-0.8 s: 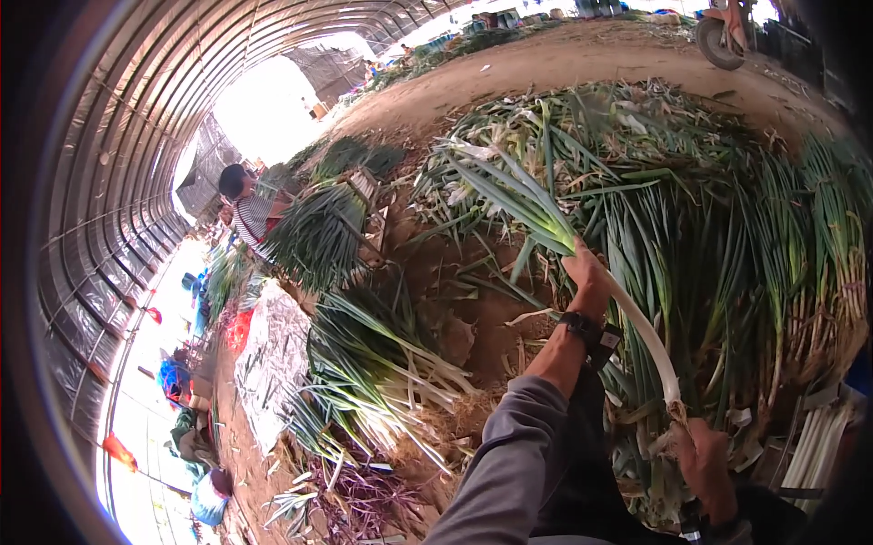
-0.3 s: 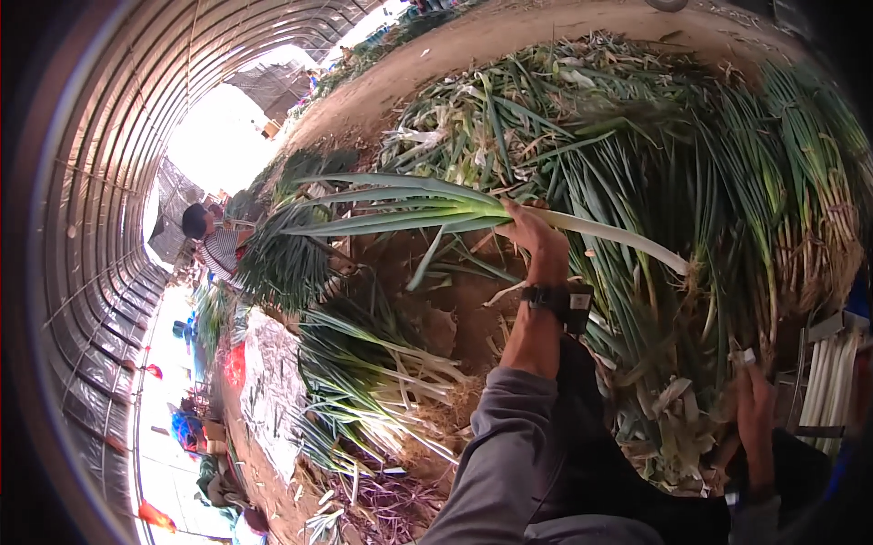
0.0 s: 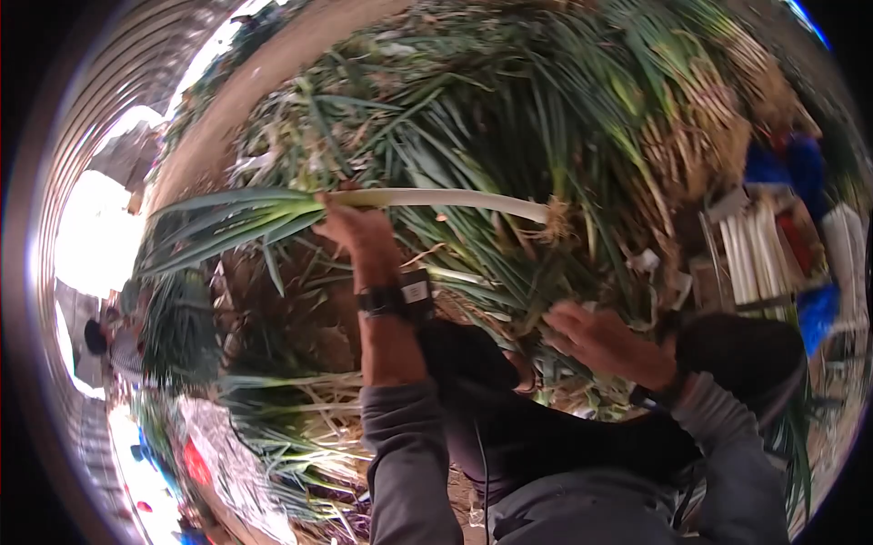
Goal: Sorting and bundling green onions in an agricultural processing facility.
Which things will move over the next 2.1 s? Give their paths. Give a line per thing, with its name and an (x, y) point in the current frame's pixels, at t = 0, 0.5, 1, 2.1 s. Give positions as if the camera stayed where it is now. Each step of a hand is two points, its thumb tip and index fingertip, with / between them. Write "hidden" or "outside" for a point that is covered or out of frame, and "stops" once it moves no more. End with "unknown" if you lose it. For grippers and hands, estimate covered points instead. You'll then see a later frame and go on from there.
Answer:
long green onion with white stalk: (362, 199) (374, 190) (384, 165) (365, 201)
left hand: (329, 192)/(331, 195) (328, 187)/(337, 195) (353, 155)/(355, 151) (294, 197)/(337, 180)
right hand: (559, 342)/(549, 318) (588, 270)/(588, 270) (544, 232)/(544, 220) (610, 215)/(600, 213)

